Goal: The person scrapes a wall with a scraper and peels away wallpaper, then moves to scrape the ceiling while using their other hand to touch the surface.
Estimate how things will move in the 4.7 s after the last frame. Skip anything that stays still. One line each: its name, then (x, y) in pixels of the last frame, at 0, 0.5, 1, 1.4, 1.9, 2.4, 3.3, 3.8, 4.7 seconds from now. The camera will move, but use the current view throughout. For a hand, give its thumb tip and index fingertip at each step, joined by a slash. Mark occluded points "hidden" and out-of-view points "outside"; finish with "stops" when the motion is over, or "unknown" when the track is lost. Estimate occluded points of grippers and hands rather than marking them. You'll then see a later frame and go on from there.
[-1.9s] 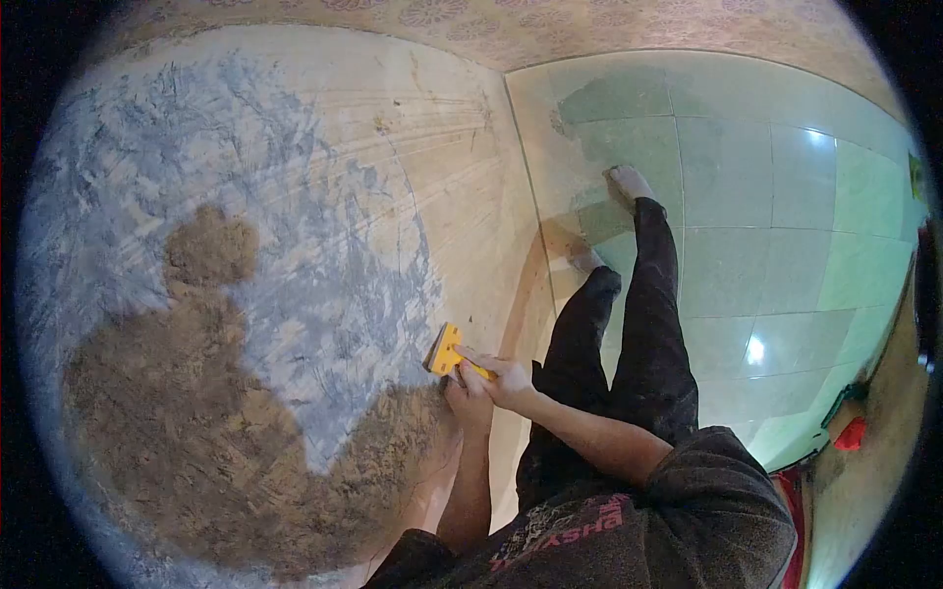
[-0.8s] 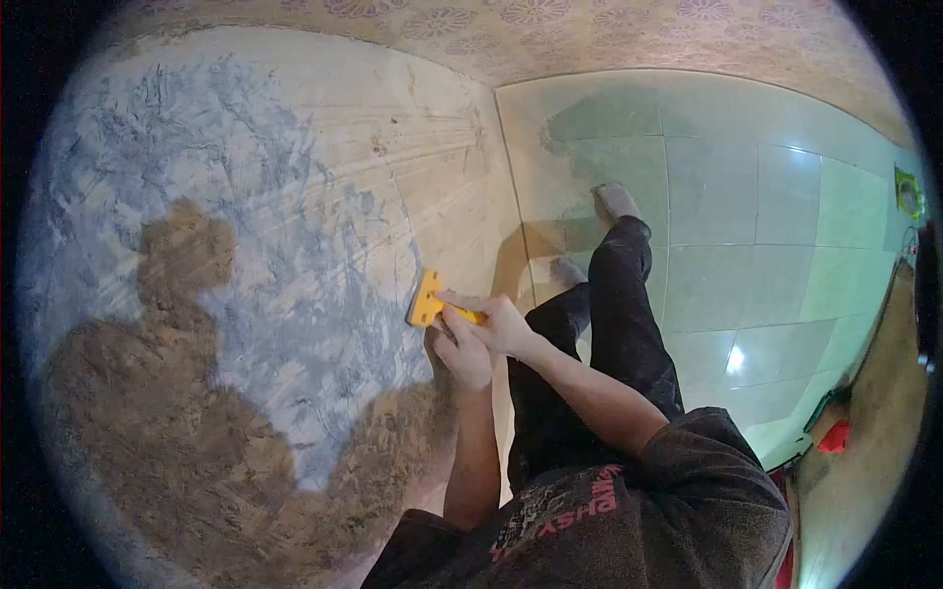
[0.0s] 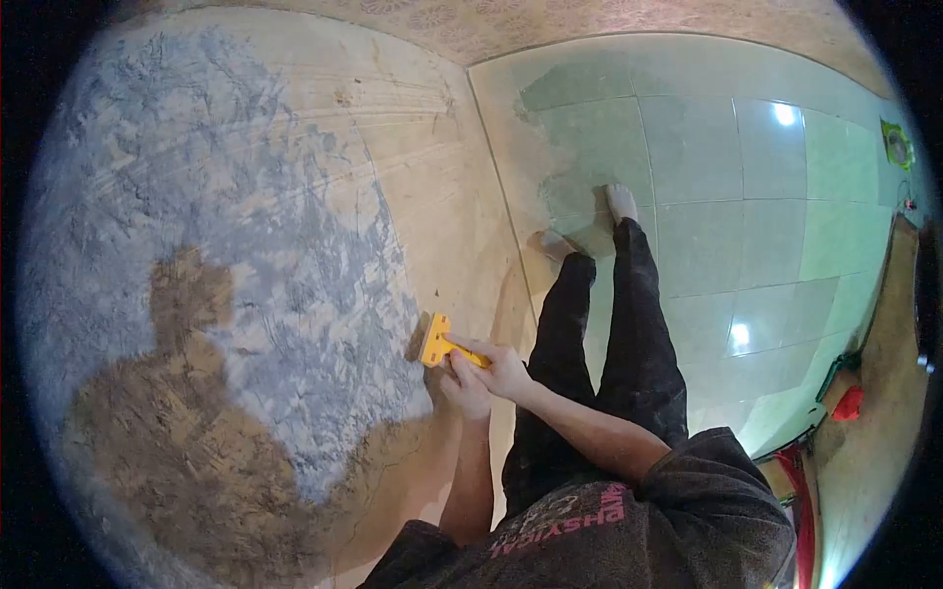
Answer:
yellow scraper: (442, 345) (440, 375) (438, 372) (435, 353) (424, 324) (406, 278) (435, 383) (416, 331) (403, 294)
left hand: (456, 351)/(459, 345) (451, 383)/(460, 381) (452, 377)/(456, 370) (445, 359)/(451, 351) (439, 328)/(441, 318) (420, 283)/(422, 276) (446, 392)/(451, 384) (426, 340)/(434, 331) (409, 302)/(411, 289)
right hand: (461, 360)/(454, 337) (457, 393)/(449, 370) (457, 387)/(446, 365) (454, 368)/(444, 348) (445, 338)/(431, 316) (426, 290)/(413, 267) (456, 402)/(444, 376) (437, 349)/(425, 323) (421, 312)/(410, 288)

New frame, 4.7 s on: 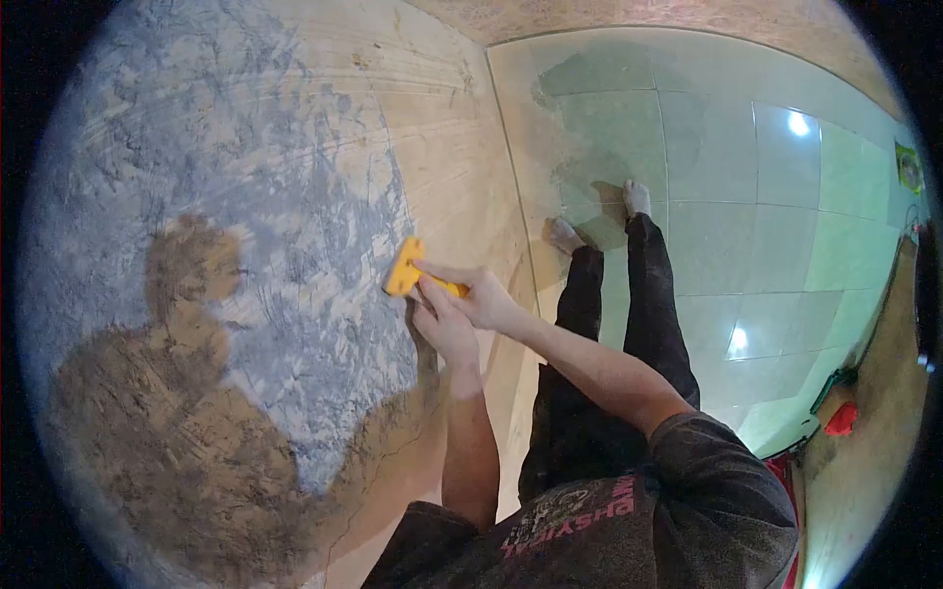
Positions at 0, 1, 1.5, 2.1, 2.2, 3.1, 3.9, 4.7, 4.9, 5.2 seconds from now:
yellow scraper: (413, 271) (428, 332) (421, 300) (414, 272) (402, 250) (424, 346) (384, 250) (421, 328) (421, 320) (418, 308)
left hand: (419, 279)/(421, 266) (436, 338)/(436, 326) (430, 307)/(427, 297) (421, 280)/(427, 265) (411, 254)/(411, 245) (428, 356)/(438, 348) (399, 263)/(403, 260) (434, 337)/(443, 334) (433, 324)/(439, 317) (432, 316)/(438, 310)
right hand: (431, 291)/(421, 265) (446, 354)/(437, 326) (439, 321)/(430, 290) (432, 295)/(421, 264) (422, 276)/(412, 247) (438, 372)/(431, 345) (404, 273)/(398, 237) (442, 351)/(431, 312) (441, 341)/(429, 307) (439, 332)/(426, 298)

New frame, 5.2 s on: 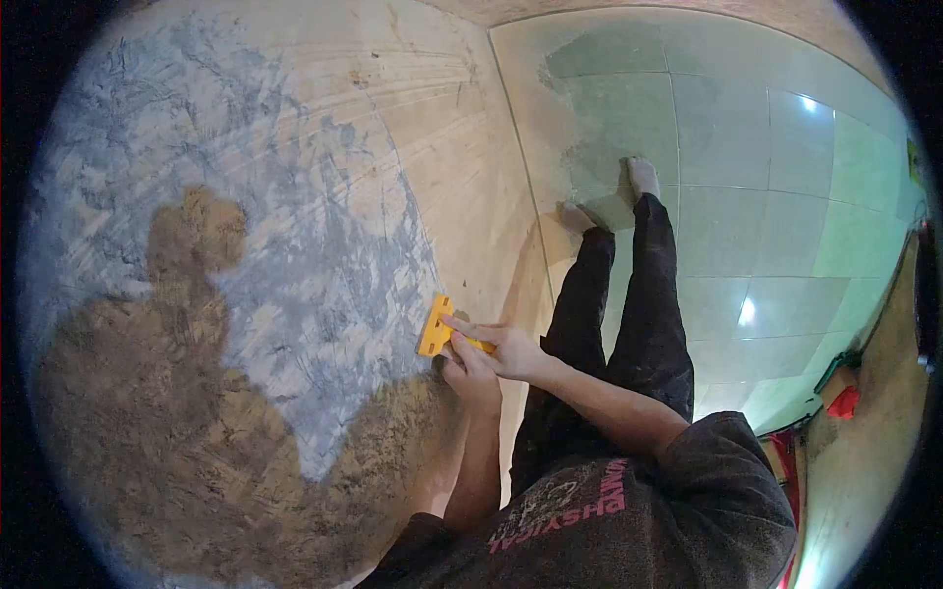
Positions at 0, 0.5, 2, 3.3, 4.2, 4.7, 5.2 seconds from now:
yellow scraper: (442, 330) (435, 302) (434, 316) (439, 329) (457, 323) (426, 410) (404, 395)
left hand: (456, 337)/(460, 327) (447, 308)/(449, 298) (446, 319)/(447, 308) (450, 336)/(454, 326) (470, 331)/(478, 326) (439, 417)/(450, 404) (421, 398)/(435, 382)
right hand: (464, 353)/(450, 321) (457, 323)/(443, 294) (460, 338)/(446, 308) (463, 348)/(449, 318) (482, 345)/(469, 307) (454, 430)/(435, 395) (437, 417)/(410, 381)

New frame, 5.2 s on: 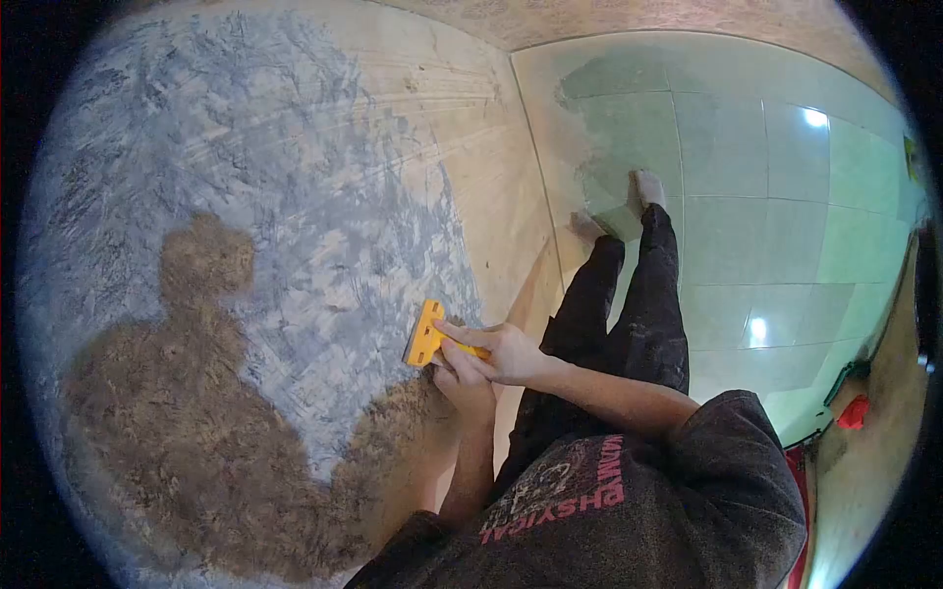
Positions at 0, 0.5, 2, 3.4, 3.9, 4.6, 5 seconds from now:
yellow scraper: (433, 337) (406, 291) (441, 325) (452, 306) (434, 325) (414, 285) (404, 358)
left hand: (447, 342)/(459, 335) (418, 305)/(432, 295) (456, 330)/(469, 330) (468, 306)/(478, 307) (441, 335)/(448, 326) (422, 292)/(440, 285) (413, 366)/(432, 352)
right hand: (461, 356)/(440, 320) (436, 319)/(417, 279) (467, 344)/(454, 308) (481, 325)/(466, 294) (464, 348)/(445, 317) (442, 305)/(427, 263) (433, 384)/(413, 336)

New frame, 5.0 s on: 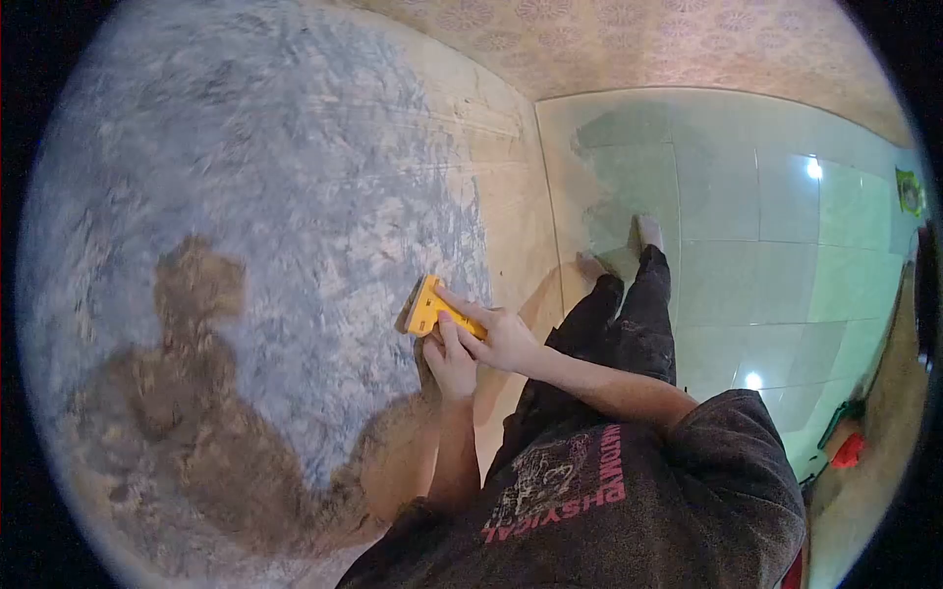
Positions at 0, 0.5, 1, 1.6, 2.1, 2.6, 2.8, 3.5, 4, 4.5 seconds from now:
yellow scraper: (433, 308) (456, 306) (447, 304) (434, 284) (444, 297) (453, 307) (452, 306) (443, 286) (442, 288) (448, 314)
left hand: (440, 315)/(456, 311) (468, 309)/(482, 301) (458, 305)/(470, 299) (445, 284)/(457, 280) (453, 299)/(461, 296) (455, 309)/(464, 298) (455, 306)/(468, 297) (452, 283)/(467, 279) (451, 286)/(461, 280) (455, 311)/(464, 304)
right hand: (455, 332)/(445, 288) (479, 325)/(465, 288) (468, 324)/(451, 288) (456, 307)/(438, 272) (467, 319)/(451, 282) (473, 327)/(456, 294) (472, 326)/(456, 293) (467, 307)/(448, 270) (471, 308)/(451, 270) (469, 330)/(451, 295)

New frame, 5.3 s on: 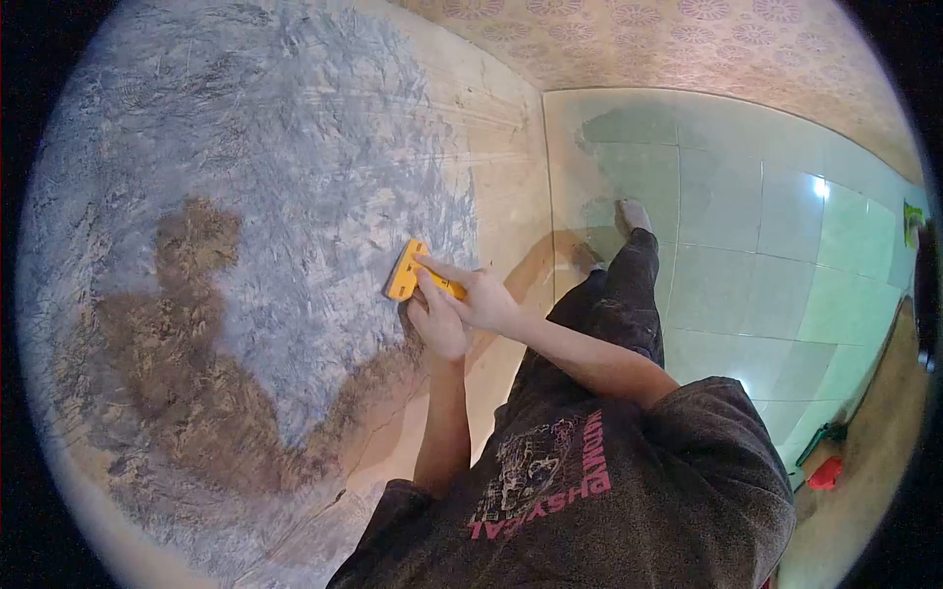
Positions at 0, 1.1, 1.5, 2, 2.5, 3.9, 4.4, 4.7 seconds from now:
yellow scraper: (414, 272) (407, 246) (444, 234) (454, 225) (454, 212) (463, 221) (462, 191) (465, 151)
left hand: (422, 273)/(436, 263) (412, 247)/(428, 241) (455, 239)/(462, 244) (460, 229)/(472, 226) (458, 217)/(467, 212) (451, 231)/(470, 228) (453, 199)/(475, 203) (452, 157)/(469, 160)
right hand: (439, 295)/(426, 256) (428, 271)/(417, 232) (454, 257)/(453, 228) (469, 241)/(467, 214) (472, 229)/(463, 200) (476, 235)/(472, 209) (474, 204)/(472, 181) (475, 162)/(475, 143)

